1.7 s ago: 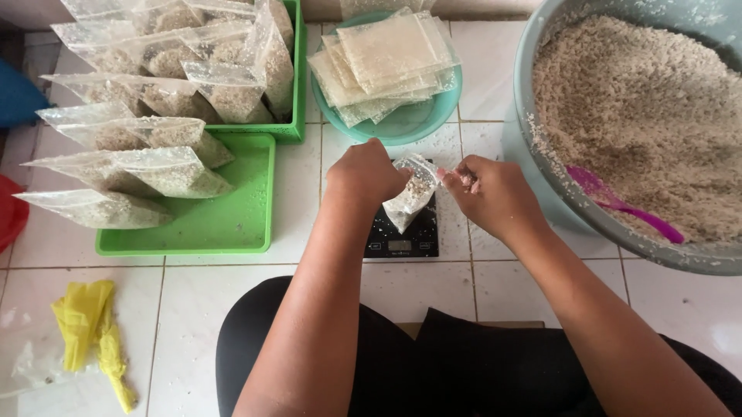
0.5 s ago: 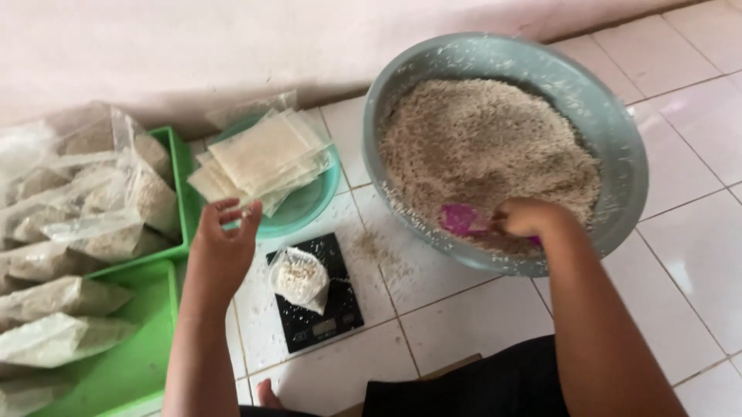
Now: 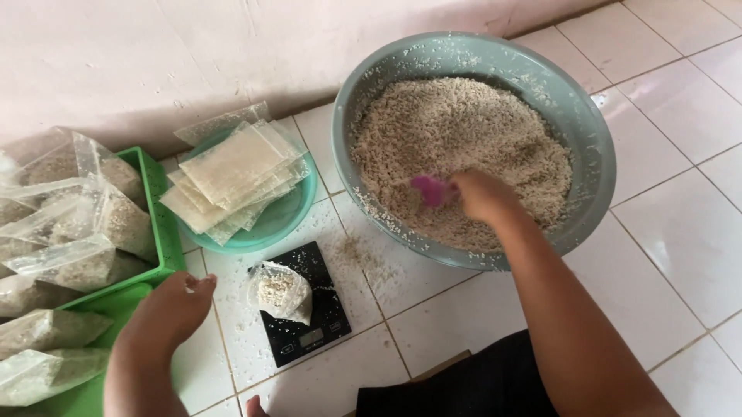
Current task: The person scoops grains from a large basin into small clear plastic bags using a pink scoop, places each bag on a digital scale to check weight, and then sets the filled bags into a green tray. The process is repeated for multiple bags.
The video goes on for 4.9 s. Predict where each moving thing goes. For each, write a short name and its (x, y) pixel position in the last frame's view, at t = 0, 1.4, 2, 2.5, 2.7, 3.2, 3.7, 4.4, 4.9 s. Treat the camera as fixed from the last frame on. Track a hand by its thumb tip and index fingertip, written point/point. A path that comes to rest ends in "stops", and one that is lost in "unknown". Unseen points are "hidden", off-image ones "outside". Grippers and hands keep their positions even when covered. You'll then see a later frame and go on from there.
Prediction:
pink plastic scoop: (438, 190) (295, 268) (254, 282) (298, 267) (296, 269) (312, 248) (433, 173) (435, 201) (435, 197)
clear zip bag with grains: (282, 292) (278, 301) (275, 302) (275, 297) (274, 297) (288, 290) (341, 265) stops
left hand: (212, 275)/(200, 295) (235, 291)/(244, 296) (243, 295)/(241, 292) (244, 292)/(236, 286) (252, 291)/(238, 297) (248, 294)/(261, 296) (307, 258)/(311, 272) (334, 261)/(318, 266) (315, 252)/(317, 265)
right hand: (472, 205)/(453, 200) (328, 259)/(323, 250) (308, 271)/(288, 275) (338, 266)/(331, 257) (335, 268)/(330, 259) (354, 251)/(344, 241) (467, 181)/(469, 173) (463, 207)/(464, 190) (467, 208)/(460, 197)

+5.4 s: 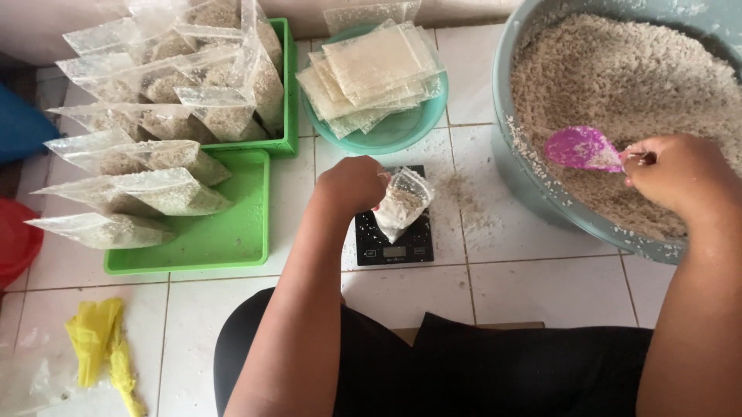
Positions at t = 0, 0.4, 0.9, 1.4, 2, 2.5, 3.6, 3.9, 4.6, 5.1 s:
pink plastic scoop: (589, 152) (587, 150) (591, 159) (596, 157) (605, 164) (610, 137) (422, 187) (429, 182) stops
left hand: (372, 183)/(376, 195) (393, 187)/(371, 210) (342, 150)/(336, 164) (355, 148)/(329, 148) (367, 150)/(343, 146) (371, 169)/(352, 180) (378, 179)/(370, 172) (381, 178)/(370, 172) (377, 176)/(364, 173) (376, 174)/(364, 173)
right hand: (629, 162)/(624, 160) (633, 160)/(621, 156) (617, 173)/(629, 169) (623, 174)/(624, 171) (629, 167)/(630, 186) (652, 149)/(639, 158) (463, 212)/(459, 204) (468, 211)/(469, 200) (463, 208)/(467, 199) (470, 213)/(467, 200)

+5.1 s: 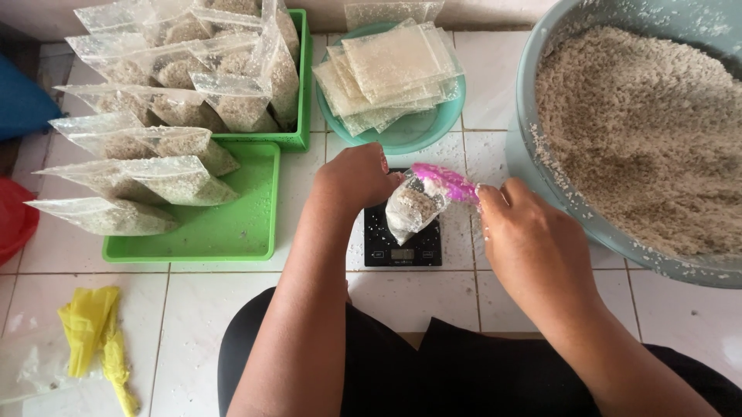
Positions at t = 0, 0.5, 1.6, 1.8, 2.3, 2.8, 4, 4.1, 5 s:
pink plastic scoop: (450, 184) (460, 177) (605, 186) (578, 166) (594, 175) stops
clear zip bag with grains: (414, 208) (414, 204) (414, 204) (414, 204) (414, 204) (415, 207) (424, 222) (426, 221) (428, 217)
left hand: (395, 175)/(382, 172) (390, 162)/(367, 165) (395, 148)/(370, 155) (400, 153)/(377, 159) (386, 163)/(396, 153) (386, 199)/(426, 165) (427, 214)/(423, 192) (423, 204)/(421, 193) (414, 199)/(415, 188)
right hand: (494, 221)/(492, 207) (506, 204)/(504, 195) (642, 195)/(630, 189) (599, 189)/(589, 182) (498, 185)/(495, 176) (454, 208)/(448, 216) (459, 212)/(452, 211) (461, 211)/(455, 212) (468, 205)/(462, 203)

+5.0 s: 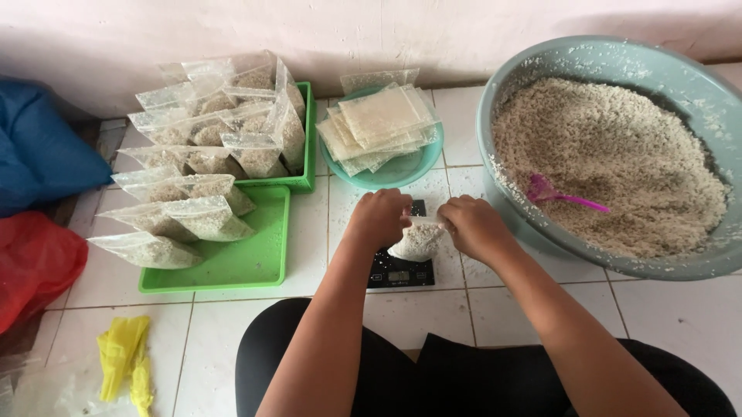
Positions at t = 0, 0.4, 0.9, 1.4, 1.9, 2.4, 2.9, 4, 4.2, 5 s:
clear zip bag with grains: (417, 239) (418, 243) (424, 244) (381, 216) (234, 254) (209, 249) (204, 252) stops
clear zip bag: (381, 117) (381, 117) (381, 117) (381, 117) (381, 117) (381, 117) (381, 117) (387, 103) (390, 96) (493, 209)
left hand: (405, 224)/(405, 215) (421, 227)/(418, 218) (418, 224)/(418, 222) (356, 200)/(359, 198) (211, 233)/(212, 238) (184, 242)/(187, 224) (195, 258)/(184, 258) (383, 138)/(356, 82) (391, 138)/(343, 92) (502, 297)/(441, 206)
right hand: (449, 225)/(445, 225) (439, 226)/(435, 226) (441, 221)/(437, 227) (504, 271)/(507, 251) (491, 264)/(492, 253) (497, 268)/(495, 252) (491, 272)/(491, 258) (481, 278)/(479, 269) (485, 272)/(483, 246) (507, 238)/(504, 251)

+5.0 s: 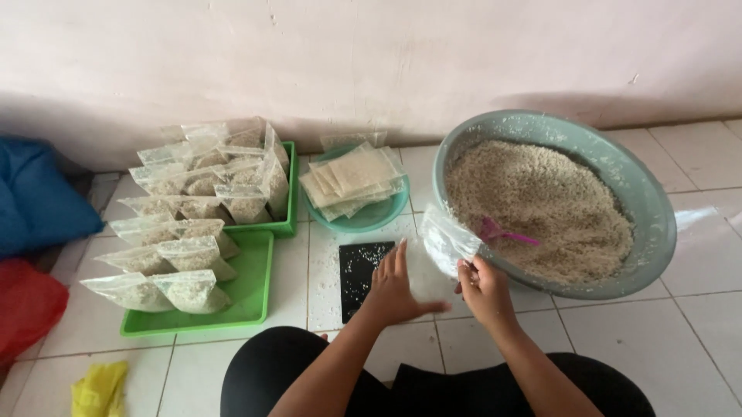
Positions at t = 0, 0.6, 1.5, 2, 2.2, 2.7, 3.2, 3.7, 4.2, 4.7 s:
pink plastic scoop: (504, 234) (504, 234) (504, 234) (504, 234) (504, 234) (505, 232) (489, 233) (603, 234) (522, 243) (503, 221)
clear zip bag: (448, 241) (409, 257) (435, 276) (445, 280) (445, 277) (466, 214) (458, 215) (452, 215) (447, 216) (443, 212)
left hand: (455, 309)/(404, 239) (435, 282)/(390, 225) (447, 304)/(437, 252) (458, 322)/(436, 244) (458, 316)/(437, 247) (478, 247)/(459, 193) (469, 249)/(450, 200) (463, 249)/(442, 198) (458, 248)/(436, 198) (456, 250)/(431, 193)
right hand: (460, 264)/(460, 276) (426, 286)/(430, 282) (454, 265)/(458, 262) (453, 267)/(457, 266) (464, 264)/(462, 269) (532, 234)/(548, 221) (501, 230)/(510, 242) (624, 235)/(622, 254) (553, 239)/(557, 240) (529, 229)/(526, 225)

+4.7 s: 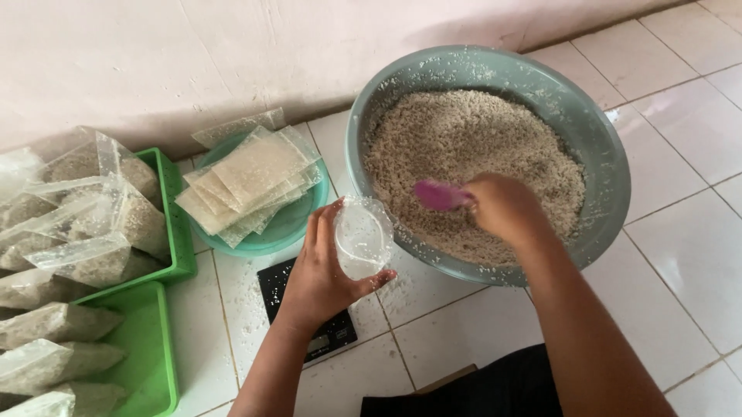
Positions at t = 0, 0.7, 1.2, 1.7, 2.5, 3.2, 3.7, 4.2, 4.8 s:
pink plastic scoop: (445, 196) (458, 211) (456, 217) (456, 203) (464, 181) (465, 189) (436, 227) (427, 249) (408, 239)
clear zip bag: (363, 237) (369, 246) (376, 253) (384, 253) (383, 251) (388, 255) (388, 264) (398, 266) (390, 256)
left hand: (393, 278)/(343, 206) (391, 285)/(356, 204) (395, 295)/(365, 217) (406, 290)/(371, 219) (408, 289)/(367, 214) (408, 295)/(373, 223) (408, 301)/(375, 230) (410, 306)/(381, 236) (411, 284)/(369, 222)
right hand: (477, 209)/(472, 204) (475, 221)/(475, 222) (469, 218)/(469, 223) (483, 207)/(489, 213) (493, 191)/(497, 197) (499, 197)/(501, 202) (472, 224)/(474, 227) (454, 244)/(470, 257) (457, 244)/(454, 257)

